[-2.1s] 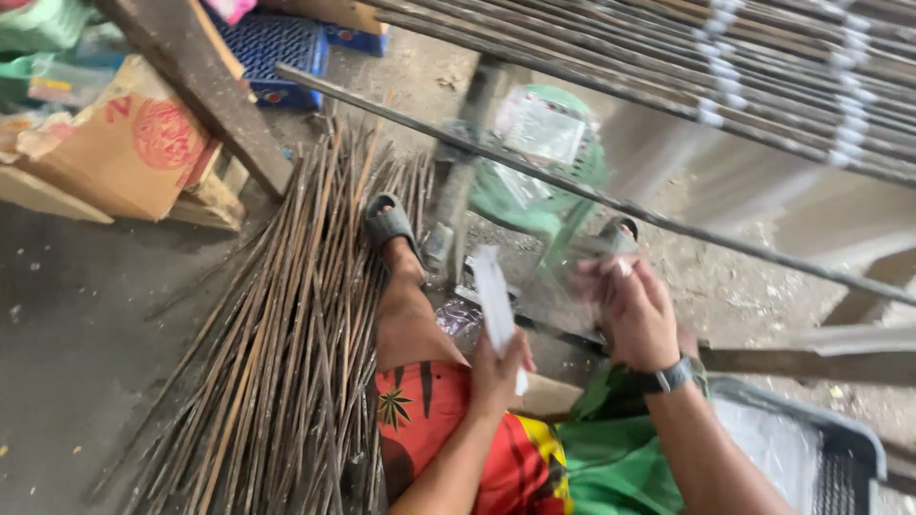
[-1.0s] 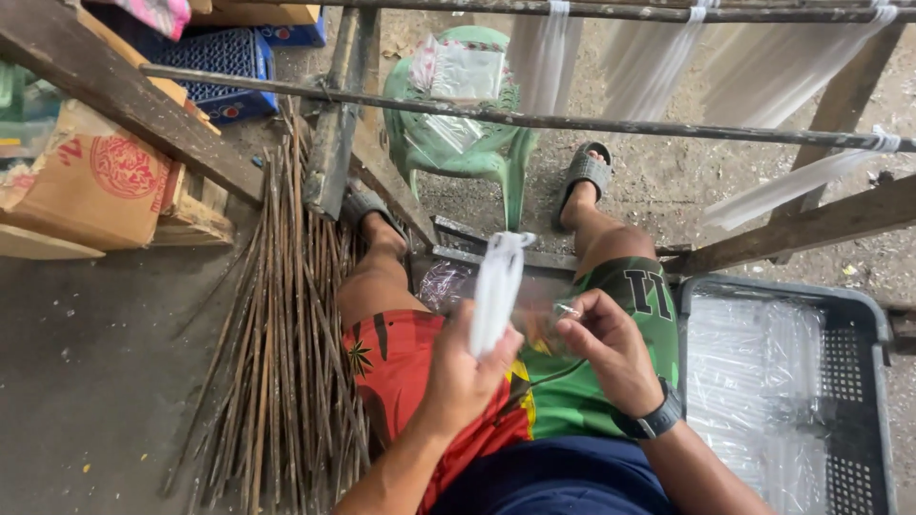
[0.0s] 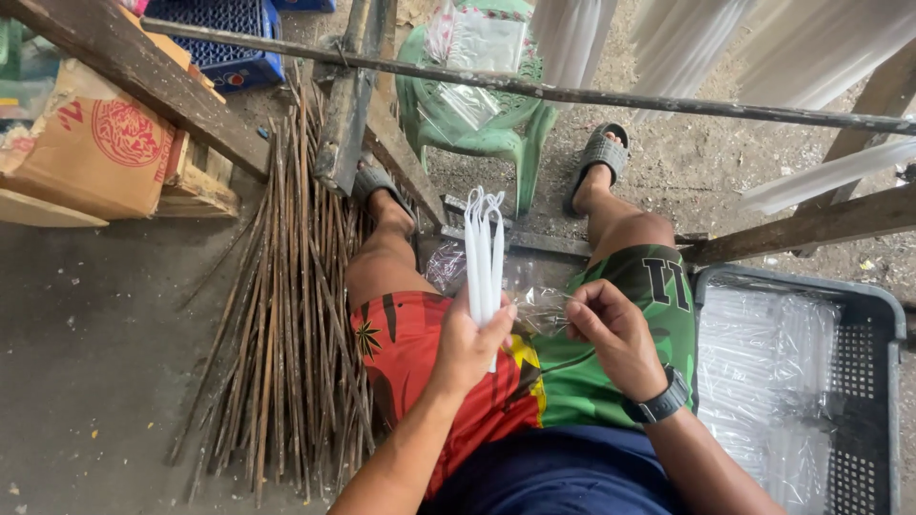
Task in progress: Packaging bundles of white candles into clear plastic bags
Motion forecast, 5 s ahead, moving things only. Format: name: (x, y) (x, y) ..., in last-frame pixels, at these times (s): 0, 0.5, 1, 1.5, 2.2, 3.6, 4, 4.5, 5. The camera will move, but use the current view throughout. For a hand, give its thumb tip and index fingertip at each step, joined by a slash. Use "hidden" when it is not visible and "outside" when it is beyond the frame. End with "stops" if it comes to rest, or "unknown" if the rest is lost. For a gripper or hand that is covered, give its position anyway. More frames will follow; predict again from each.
bundle of white candles: (485, 283) (511, 327) (478, 297) (522, 357) (521, 298) (575, 314) (582, 312) (587, 307) (611, 295)
clear plastic bag: (538, 306) (541, 272) (520, 287) (531, 267) (536, 248) (576, 317) (586, 319) (589, 310) (608, 299)
left hand: (513, 305)/(508, 296) (533, 359)/(537, 347) (509, 315)/(505, 318) (538, 388)/(541, 383) (542, 316)/(544, 305) (558, 385)/(561, 351) (550, 394)/(554, 355) (554, 381)/(543, 372) (523, 362)/(528, 363)
right hand: (572, 307)/(570, 309) (550, 288)/(555, 281) (556, 288)/(557, 285) (573, 280)/(555, 269) (535, 299)/(543, 305) (575, 318)/(573, 293) (586, 313)/(580, 295) (593, 310)/(581, 280) (614, 301)/(607, 272)

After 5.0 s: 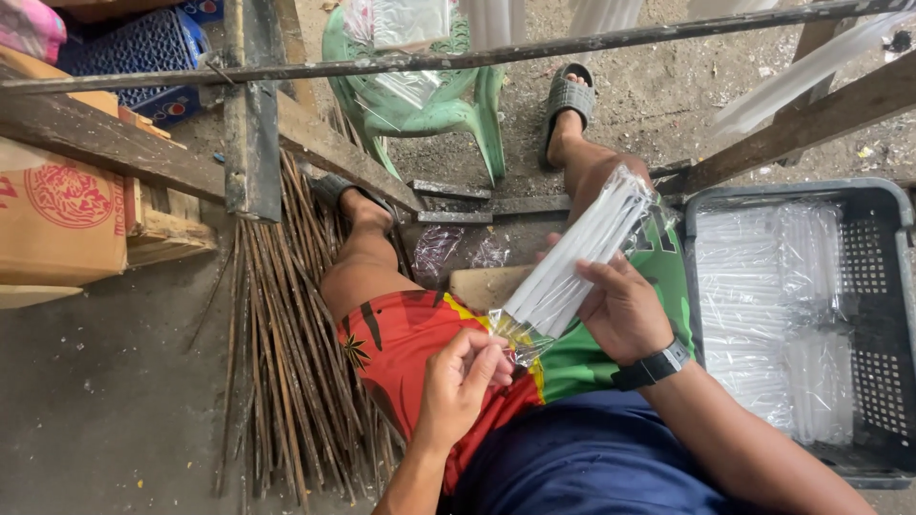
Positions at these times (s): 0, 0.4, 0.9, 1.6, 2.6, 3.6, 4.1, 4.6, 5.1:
bundle of white candles: (575, 260) (581, 257) (557, 368) (555, 338) (823, 390) (777, 365) (776, 372) (752, 356) (752, 356)
clear plastic bag: (572, 266) (581, 257) (557, 368) (556, 330) (823, 390) (777, 365) (776, 372) (752, 356) (752, 356)
left hand: (495, 351)/(503, 349) (494, 302)/(504, 284) (546, 377)/(542, 351) (549, 339)/(513, 255) (517, 299)/(519, 292) (536, 292)/(534, 287) stops
right hand: (578, 267)/(569, 235) (593, 273)/(574, 233) (607, 426)/(537, 361) (579, 317)/(546, 309) (845, 371)/(844, 363) (787, 347)/(781, 367) (790, 375)/(820, 377) (758, 359)/(798, 337) (754, 356)/(782, 327)

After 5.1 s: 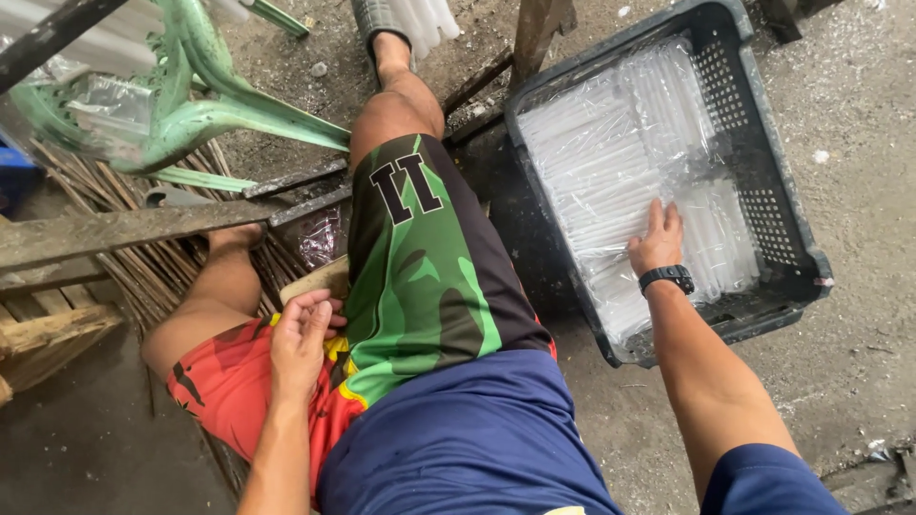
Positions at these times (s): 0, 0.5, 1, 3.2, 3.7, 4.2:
bundle of white candles: (426, 20) (426, 20) (426, 20) hidden hidden (181, 392)
long dark wooden rod: (50, 34) (50, 34) (50, 34) (116, 403) hidden hidden
left hand: (324, 305)/(324, 292) (322, 308)/(322, 295) (324, 305)/(325, 292) outside outside (78, 471)/(54, 444)
right hand: (637, 242)/(656, 201) (629, 234)/(650, 188) (617, 240)/(608, 192) unknown

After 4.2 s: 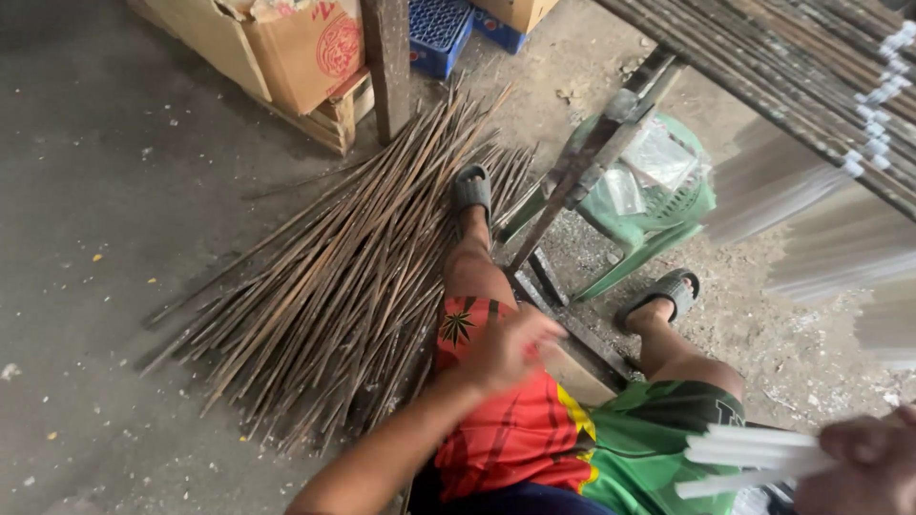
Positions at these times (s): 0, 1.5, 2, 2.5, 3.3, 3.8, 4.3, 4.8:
bundle of white candles: (759, 458) (599, 278) (601, 290) (596, 268) (618, 313) (680, 350) (640, 304) (609, 290)
clear plastic bag: hidden hidden hidden hidden (699, 343) (747, 430) (697, 415) (699, 402)
left hand: (553, 349)/(559, 321) (622, 268)/(618, 279) (625, 262)/(616, 284) (624, 266)/(619, 277) (667, 358)/(661, 349) (781, 435)/(754, 437) (738, 383)/(718, 382) (709, 370)/(684, 366)
right hand: (839, 422)/(860, 395) (641, 186)/(648, 190) (659, 179)/(658, 180) (695, 150)/(709, 148) (706, 378)/(750, 341) (825, 470)/(744, 392) (725, 433)/(653, 394) (717, 453)/(710, 447)

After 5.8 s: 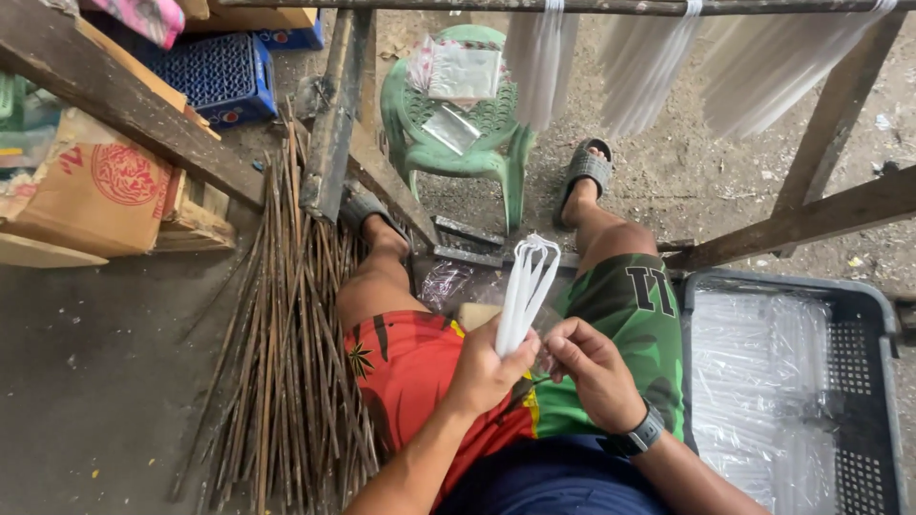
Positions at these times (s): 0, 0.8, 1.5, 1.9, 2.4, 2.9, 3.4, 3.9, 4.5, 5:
bundle of white candles: (521, 306) (507, 269) (528, 332) (533, 336) (523, 333) (520, 312) (510, 311) (533, 337) (550, 324) (551, 325)
clear plastic bag: (535, 343) (559, 292) (559, 274) (561, 277) (537, 272) (524, 284) (509, 300) (540, 335) (556, 327) (555, 330)
left hand: (537, 341)/(531, 342) (531, 306)/(518, 293) (519, 367)/(501, 345) (537, 375)/(513, 343) (537, 357)/(532, 337) (505, 298)/(534, 318) (492, 289)/(509, 292) (514, 337)/(539, 325) (537, 380)/(526, 364) (543, 394)/(535, 372)
right hand: (556, 338)/(553, 349) (584, 296)/(588, 291) (577, 293)/(575, 295) (578, 283)/(575, 289) (526, 329)/(521, 326) (527, 301)/(525, 299) (506, 343)/(507, 340) (580, 292)/(526, 316) (554, 308)/(528, 294) (554, 313)/(532, 297)

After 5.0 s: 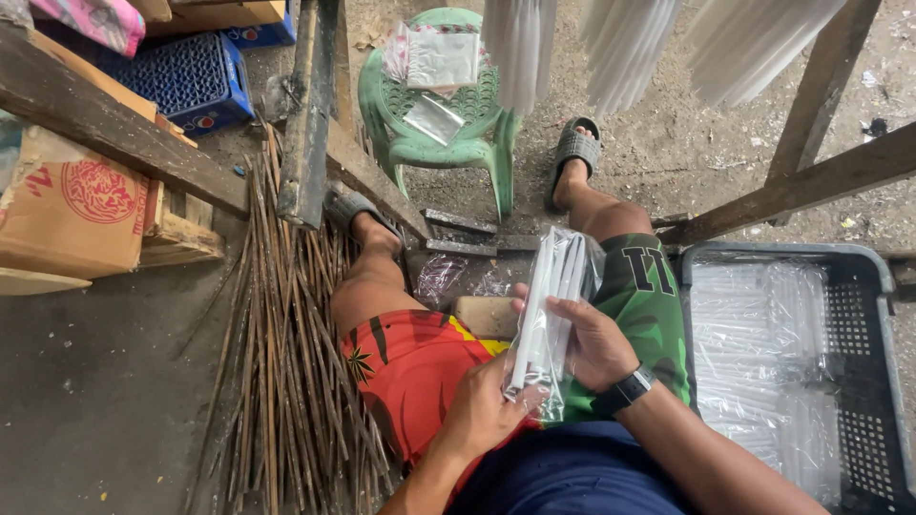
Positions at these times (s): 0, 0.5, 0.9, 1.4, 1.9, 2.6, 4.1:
bundle of white candles: (548, 315) (553, 297) (549, 298) (557, 291) (583, 278) (573, 297) (809, 398)
clear plastic bag: (552, 320) (557, 309) (555, 309) (560, 302) (574, 292) (570, 298) (809, 398)
left hand: (544, 387)/(535, 365) (531, 367)/(518, 363) (539, 371)/(530, 331) (536, 368)/(527, 353) (450, 341)/(474, 310) (482, 311)/(483, 319) (903, 397)/(889, 373)
right hand: (550, 303)/(527, 287) (563, 301)/(518, 289) (580, 291)/(525, 280) (590, 288)/(534, 273) (623, 271)/(570, 254) (691, 281)/(646, 271) (768, 424)/(742, 408)

